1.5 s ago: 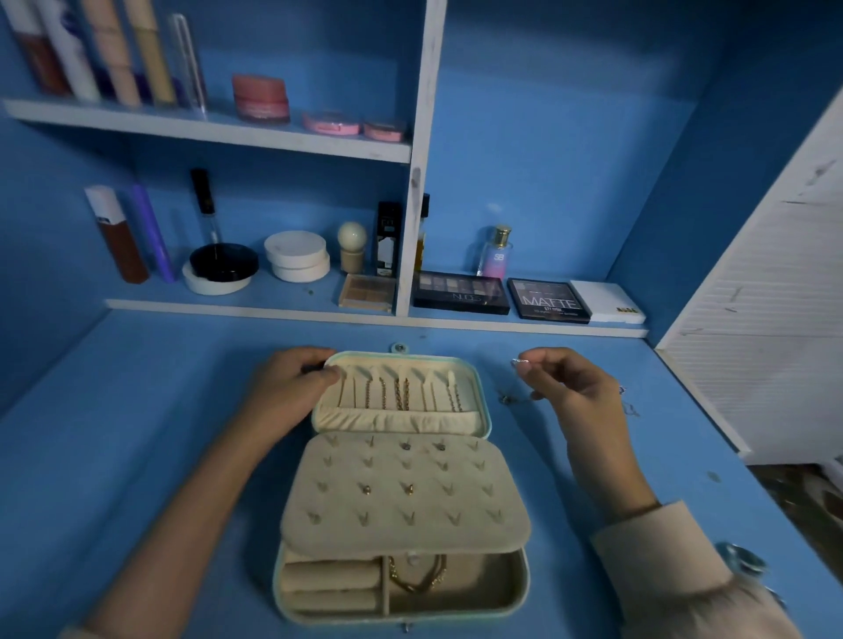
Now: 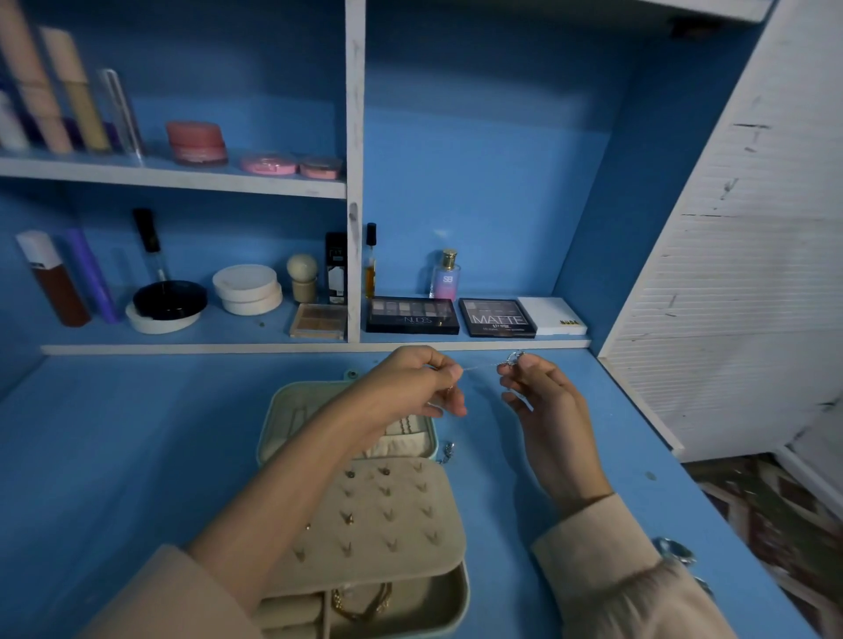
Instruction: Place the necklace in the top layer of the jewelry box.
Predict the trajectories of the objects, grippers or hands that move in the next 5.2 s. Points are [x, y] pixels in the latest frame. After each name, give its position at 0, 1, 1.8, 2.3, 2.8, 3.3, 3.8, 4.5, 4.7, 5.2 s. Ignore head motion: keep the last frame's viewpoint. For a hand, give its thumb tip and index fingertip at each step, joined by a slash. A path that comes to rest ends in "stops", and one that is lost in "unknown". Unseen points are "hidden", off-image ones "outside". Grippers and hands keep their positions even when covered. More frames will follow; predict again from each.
thin silver pendant necklace: [485, 368] [476, 350] [377, 366] [323, 392] [306, 356] [319, 413] [297, 415] [314, 423] [318, 424] [310, 415]
left hand: [460, 368]/[463, 378] [356, 302]/[383, 317] [315, 265]/[294, 289] [301, 262]/[282, 280] [307, 313]/[290, 337] [281, 375]/[285, 384] [270, 416]/[283, 406] [263, 386]/[274, 374] [279, 386]/[290, 397] [274, 379]/[291, 364]
right hand: [519, 361]/[518, 360] [532, 367]/[529, 365] [422, 415]/[426, 420] [336, 415]/[334, 413] [297, 343]/[285, 342] [316, 364]/[313, 370] [319, 414]/[301, 417] [341, 404]/[319, 408] [340, 417]/[321, 411] [337, 419]/[308, 414]

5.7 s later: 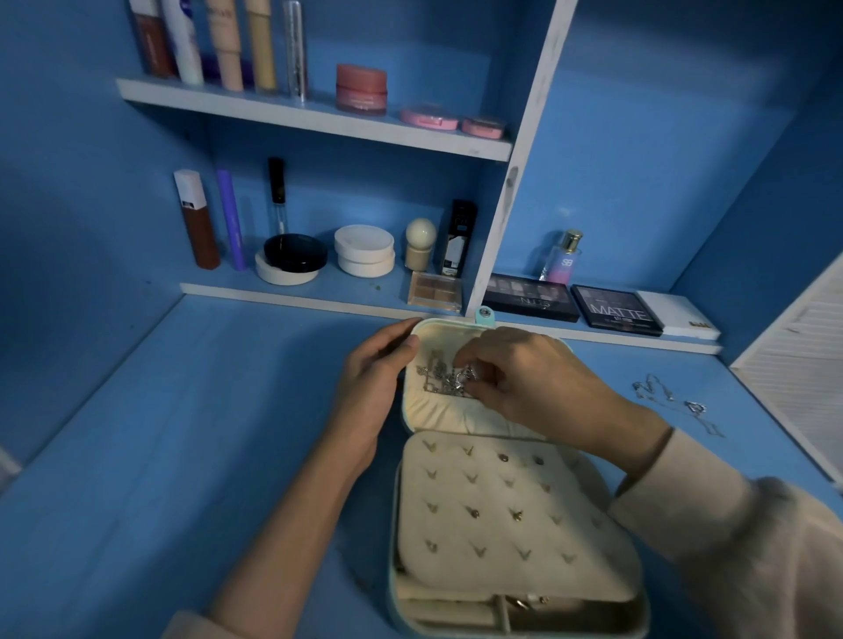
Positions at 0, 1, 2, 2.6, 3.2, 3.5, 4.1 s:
left hand: [416, 338]/[424, 314] [414, 340]/[425, 314] [430, 332]/[427, 294] stops
right hand: [465, 380]/[450, 365] [462, 376]/[457, 375] [458, 404]/[456, 389] [443, 411]/[433, 394] [439, 413]/[432, 368] [439, 407]/[430, 347] [435, 412]/[429, 363]

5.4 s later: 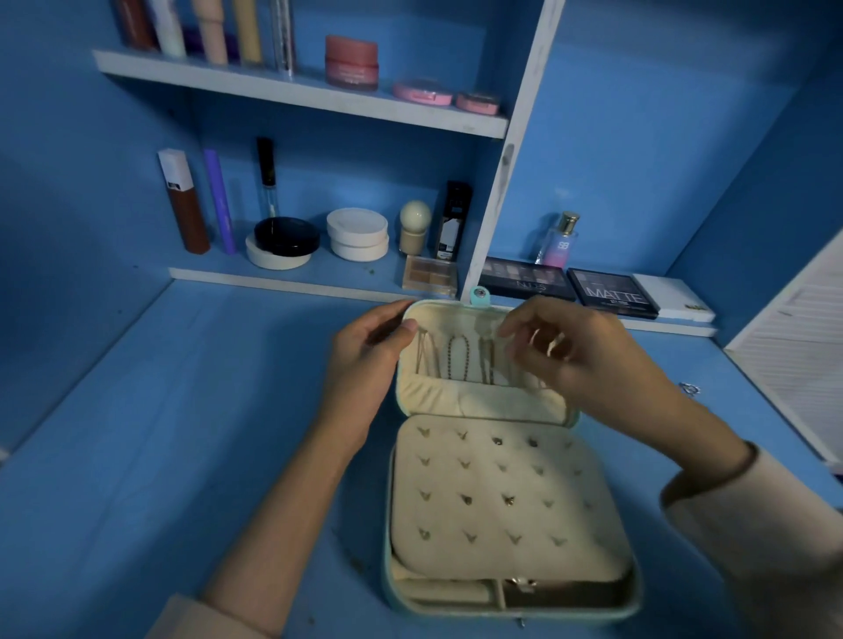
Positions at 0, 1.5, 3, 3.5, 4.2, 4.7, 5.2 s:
silver necklace with heart pendant: [688, 389] [688, 389] [679, 375] [712, 353] [722, 310] [647, 328] [622, 299]
left hand: [412, 322]/[419, 294] [392, 340]/[412, 322] [446, 296]/[471, 276] [679, 348]/[687, 342] [640, 358]/[638, 368] [505, 323]/[510, 329] [600, 208]/[625, 198]
right hand: [511, 349]/[499, 342] [675, 383]/[661, 367] [687, 358]/[682, 341] [705, 316]/[716, 282] [750, 279]/[778, 251] [733, 323]/[747, 298] [646, 385]/[637, 363]

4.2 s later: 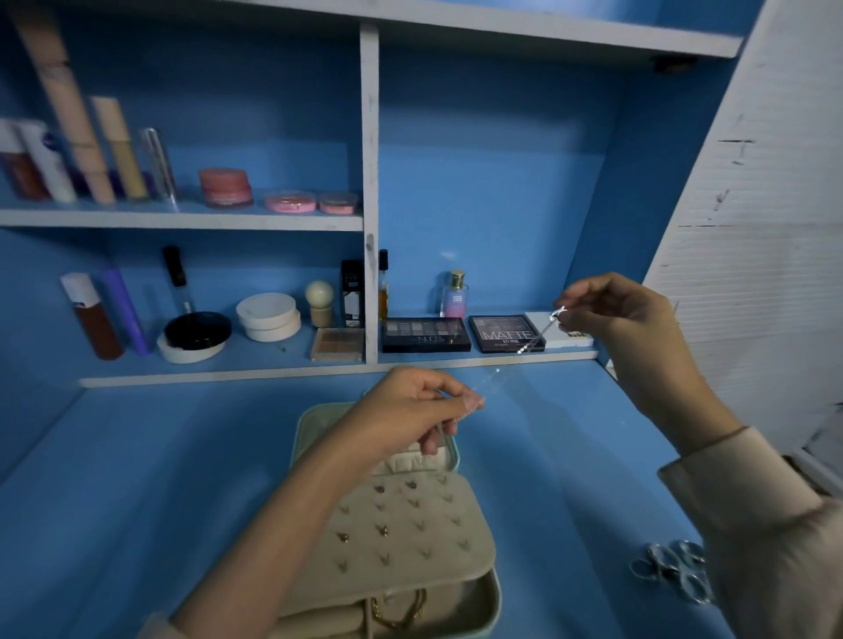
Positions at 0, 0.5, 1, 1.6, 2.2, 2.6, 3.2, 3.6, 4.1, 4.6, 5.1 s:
silver necklace with heart pendant: [518, 354] [486, 372] [458, 353] [459, 359] [439, 359] [390, 394] [361, 443] [353, 446] [357, 432] [355, 443] [345, 426]
left hand: [479, 400]/[482, 408] [377, 386]/[380, 391] [406, 291]/[427, 280] [434, 300]/[434, 249] [404, 266]/[420, 269] [347, 337]/[351, 342] [333, 416]/[338, 422] [314, 450]/[329, 433] [336, 420]/[347, 398] [310, 412]/[314, 409] [305, 398]/[316, 380]
right hand: [559, 319]/[564, 298] [575, 352]/[573, 332] [527, 414]/[511, 398] [487, 296]/[480, 303] [424, 247]/[422, 257] [376, 326]/[371, 335] [358, 413]/[347, 413] [382, 437]/[359, 436] [350, 404]/[335, 404] [377, 450]/[362, 446] [352, 425]/[348, 423]

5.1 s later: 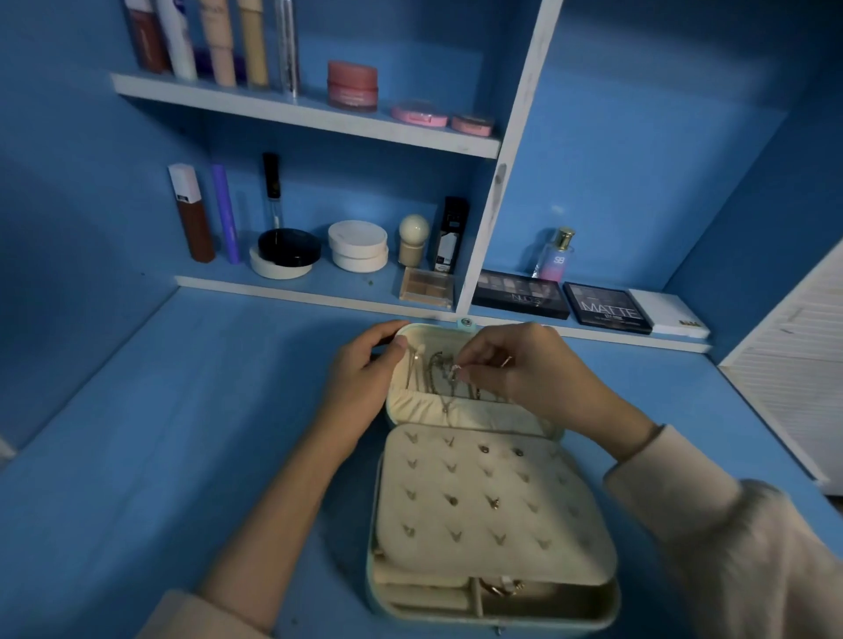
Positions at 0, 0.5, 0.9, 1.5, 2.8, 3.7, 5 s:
left hand: [403, 336]/[415, 318] [409, 323]/[418, 295] [418, 320]/[427, 285] [415, 320]/[425, 285] [411, 323]/[420, 287] [425, 367]/[428, 292] [433, 323]/[432, 297]
right hand: [455, 373]/[457, 370] [464, 391]/[458, 390] [470, 397]/[463, 396] [450, 412]/[447, 378] [471, 382]/[445, 385] [543, 352]/[542, 316] [534, 350]/[550, 310]

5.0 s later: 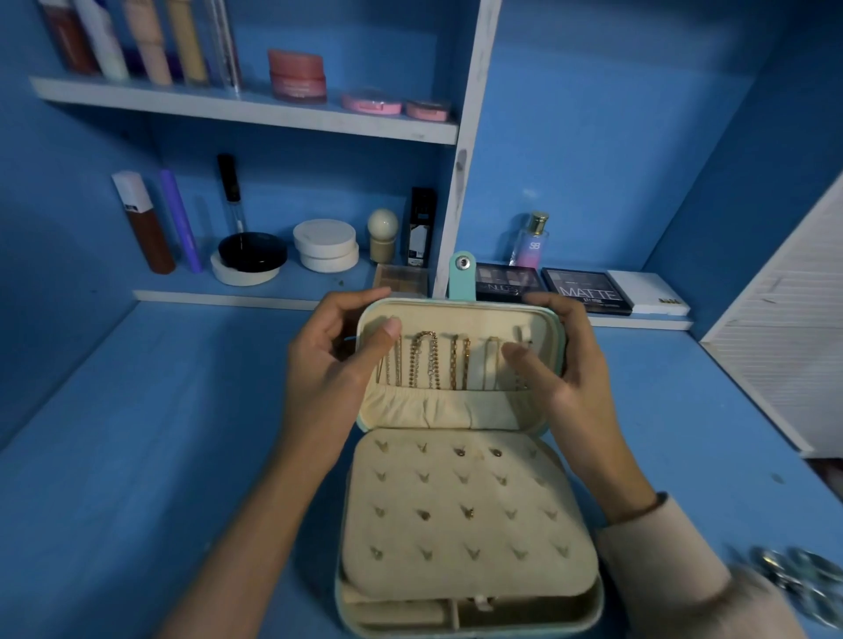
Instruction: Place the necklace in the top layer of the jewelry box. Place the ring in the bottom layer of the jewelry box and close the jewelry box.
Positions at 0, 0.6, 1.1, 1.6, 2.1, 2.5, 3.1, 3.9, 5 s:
left hand: [397, 322]/[392, 295] [429, 348]/[396, 298] [437, 323]/[387, 300] [434, 325]/[387, 300] [393, 323]/[398, 298] [363, 332]/[381, 320] [356, 356]/[370, 336] [352, 341]/[371, 323] [383, 335]/[379, 309]
right hand: [503, 344]/[518, 300] [499, 322]/[526, 306] [470, 340]/[511, 301] [467, 314]/[511, 305] [508, 324]/[517, 293] [529, 376]/[518, 348] [569, 500]/[538, 453] [560, 422]/[557, 419] [535, 397]/[531, 393]

